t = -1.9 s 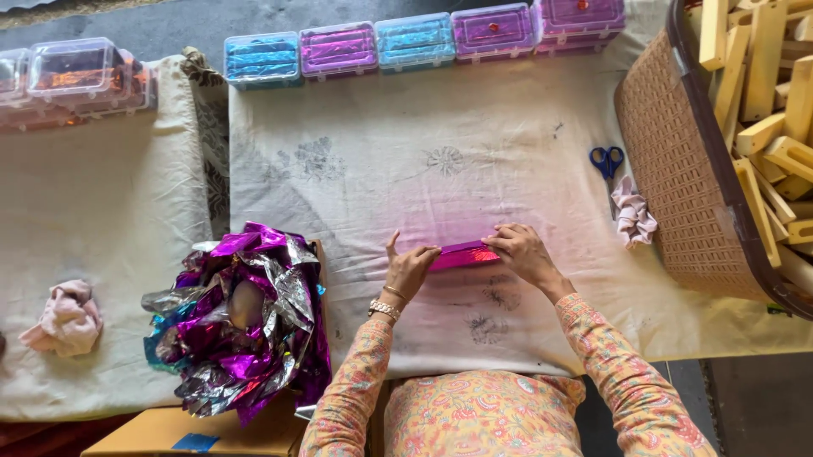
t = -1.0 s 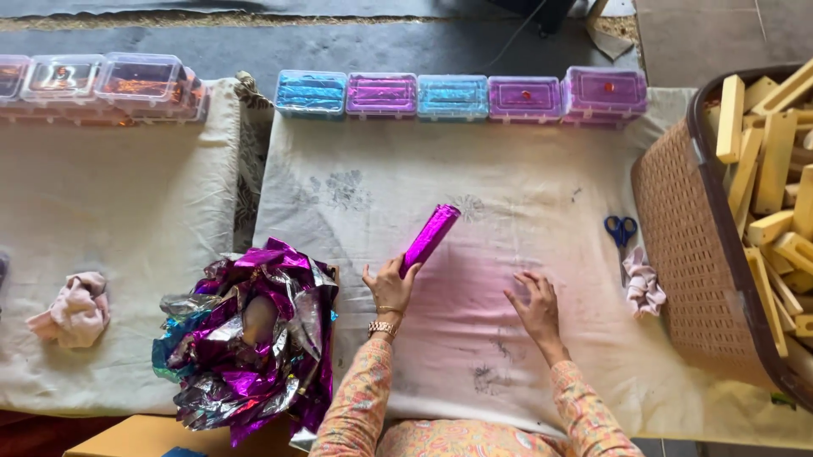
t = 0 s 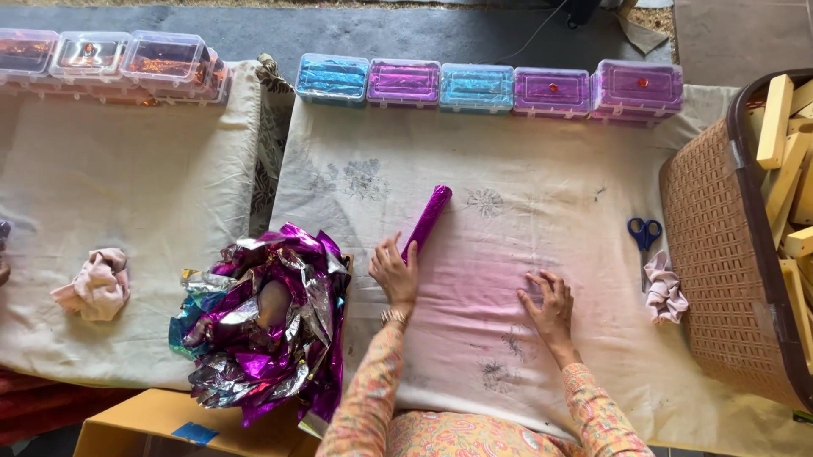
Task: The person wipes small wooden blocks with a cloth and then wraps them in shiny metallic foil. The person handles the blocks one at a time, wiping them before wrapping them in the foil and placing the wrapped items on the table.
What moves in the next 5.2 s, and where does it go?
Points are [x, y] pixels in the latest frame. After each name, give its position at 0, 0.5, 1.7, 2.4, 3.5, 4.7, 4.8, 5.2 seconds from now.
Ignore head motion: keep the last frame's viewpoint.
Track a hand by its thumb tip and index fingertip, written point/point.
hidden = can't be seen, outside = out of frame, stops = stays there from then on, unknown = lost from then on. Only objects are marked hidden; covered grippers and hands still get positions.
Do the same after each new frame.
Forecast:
pale pink wiping cloth: [663, 291] [663, 264] [488, 330] [479, 329] [523, 303] [490, 313] [501, 304] [494, 315]
slotted wooden block: hidden hidden hidden hidden [515, 261] [515, 289] stops
left hand: [416, 244]/[399, 234] [489, 322]/[486, 311] [472, 307]/[469, 303] [478, 311]/[472, 303] [516, 316]/[511, 284] [480, 301]/[488, 306] [483, 302]/[488, 309] [482, 297]/[489, 297]
right hand: [519, 293]/[530, 273] [662, 269]/[661, 260] outside outside [526, 306]/[526, 285] [509, 325]/[501, 306] [518, 320]/[502, 300] [508, 323]/[490, 302]

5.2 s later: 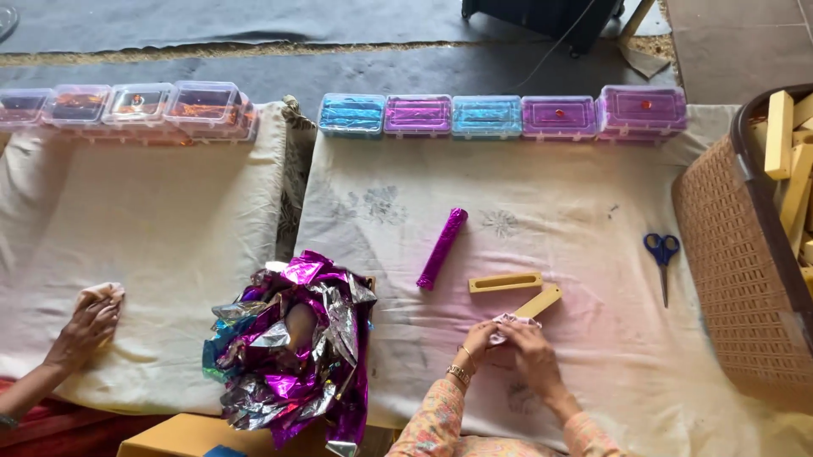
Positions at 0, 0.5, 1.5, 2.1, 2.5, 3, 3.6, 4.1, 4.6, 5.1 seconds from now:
pale pink wiping cloth: [508, 326] [552, 292] [530, 302] [560, 291] [530, 314] [521, 310] [556, 290] [557, 290] [516, 300] [513, 303]
right hand: [524, 339]/[506, 318] [549, 307]/[542, 290] [546, 317]/[534, 304] [560, 305]/[555, 293] [538, 334]/[528, 313] [534, 325]/[523, 308] [562, 300]/[557, 290] [566, 299]/[558, 287] [524, 317]/[524, 296] [502, 331]/[507, 309]

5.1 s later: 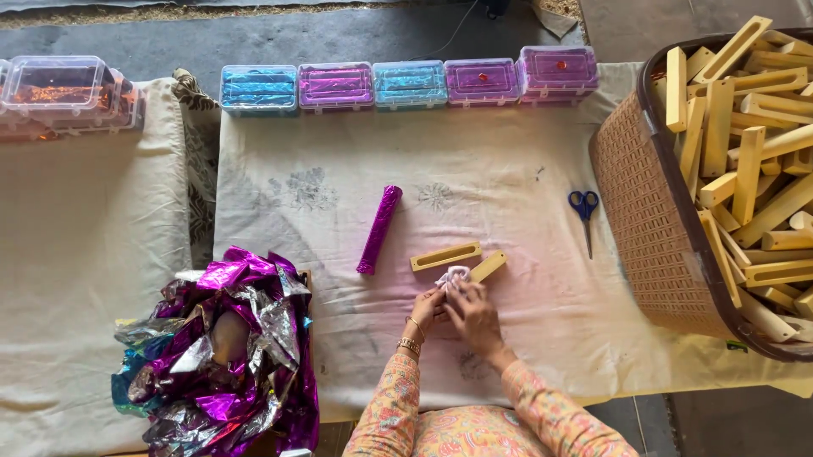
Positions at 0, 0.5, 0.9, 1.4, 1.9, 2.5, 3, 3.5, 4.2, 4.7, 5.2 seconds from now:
pale pink wiping cloth: [453, 279] [448, 284] [464, 273] [452, 282] [448, 289] [448, 292] [453, 284] [453, 294] [491, 257] stops
left hand: [442, 288]/[451, 288] [440, 289]/[448, 290] [442, 286]/[449, 286] [440, 288]/[449, 286] [437, 284]/[446, 284] [438, 283]/[445, 284] [438, 283]/[445, 287] [451, 305]/[447, 292] stops
right hand: [446, 307]/[449, 285] [458, 306]/[442, 290] [482, 288]/[464, 272] [466, 291]/[455, 278] [471, 297]/[458, 283] [465, 301]/[452, 290] [471, 296]/[455, 283] [468, 307]/[455, 287] [499, 267]/[491, 255] stops

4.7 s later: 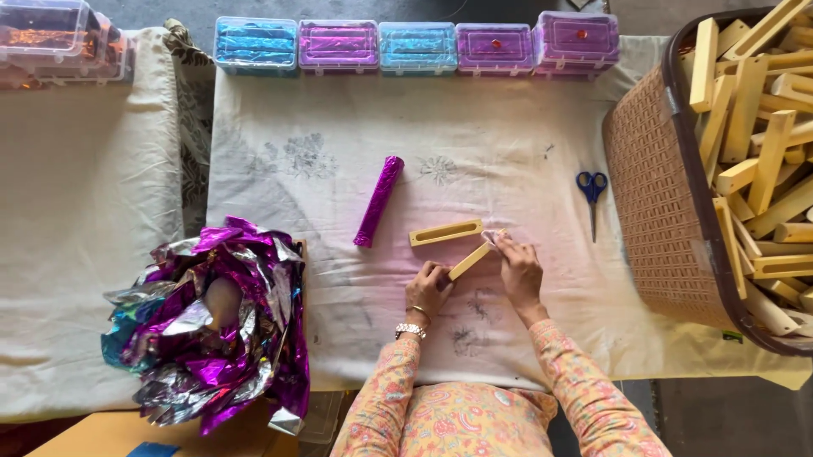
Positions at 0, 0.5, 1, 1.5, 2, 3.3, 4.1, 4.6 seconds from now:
pale pink wiping cloth: [495, 239] [496, 239] [495, 239] [500, 237] [463, 267] [484, 243] [494, 244] [501, 237]
slotted wooden block: [470, 261] [471, 262] [473, 261] [476, 259] [487, 252] [486, 255] [480, 258] [480, 258]
right hand: [506, 259]/[495, 243] [505, 253]/[497, 238] [506, 251]/[498, 237] [510, 249]/[503, 235] [470, 280]/[468, 268] [489, 260]/[488, 250] [501, 257]/[487, 251] [501, 251]/[491, 238]

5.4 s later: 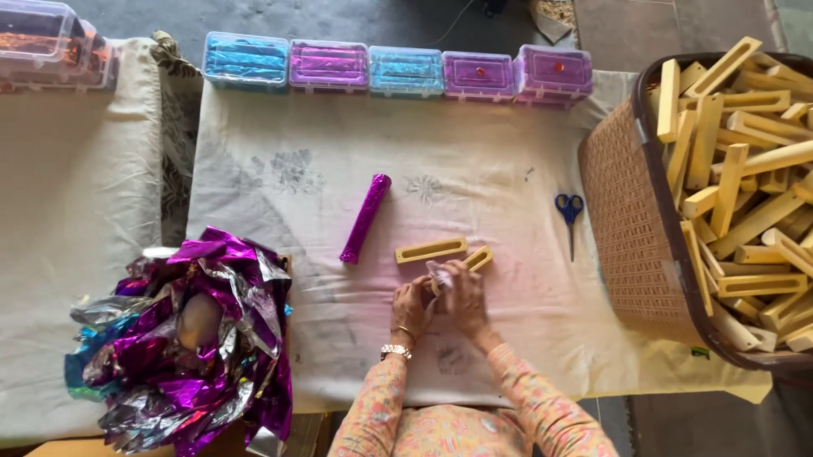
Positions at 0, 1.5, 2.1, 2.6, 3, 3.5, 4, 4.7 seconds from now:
pale pink wiping cloth: [440, 273] [465, 262] [467, 259] [441, 272] [435, 280] [455, 274] [445, 273] [477, 263]
right hand: [450, 281]/[443, 266] [471, 279]/[456, 268] [480, 270]/[469, 256] [460, 292]/[447, 273] [446, 293]/[436, 275] [474, 289]/[463, 275] [459, 286]/[453, 269] [481, 284]/[470, 265]

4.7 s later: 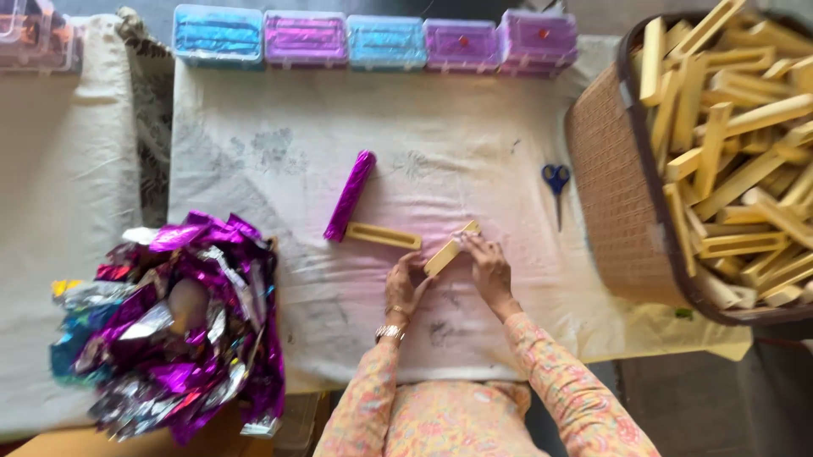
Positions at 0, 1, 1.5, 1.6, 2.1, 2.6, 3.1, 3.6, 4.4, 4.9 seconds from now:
pale pink wiping cloth: [467, 236] [463, 225] [468, 231] [435, 251] [427, 255] [424, 261] [473, 222] [432, 262] [460, 237] [447, 241]
left hand: [435, 278]/[417, 252] [420, 268]/[419, 256] [423, 272]/[421, 256] [423, 272]/[421, 257] [420, 273]/[418, 259] [417, 275]/[413, 262] [415, 265]/[416, 259] [429, 275]/[415, 253] stops
right hand: [473, 257]/[461, 238] [476, 239]/[470, 219] [478, 244]/[468, 228] [454, 265]/[440, 247] [450, 272]/[429, 251] [452, 268]/[437, 252] [481, 235]/[476, 220] [436, 266]/[433, 255] [452, 239]/[459, 233] [439, 246]/[444, 241]

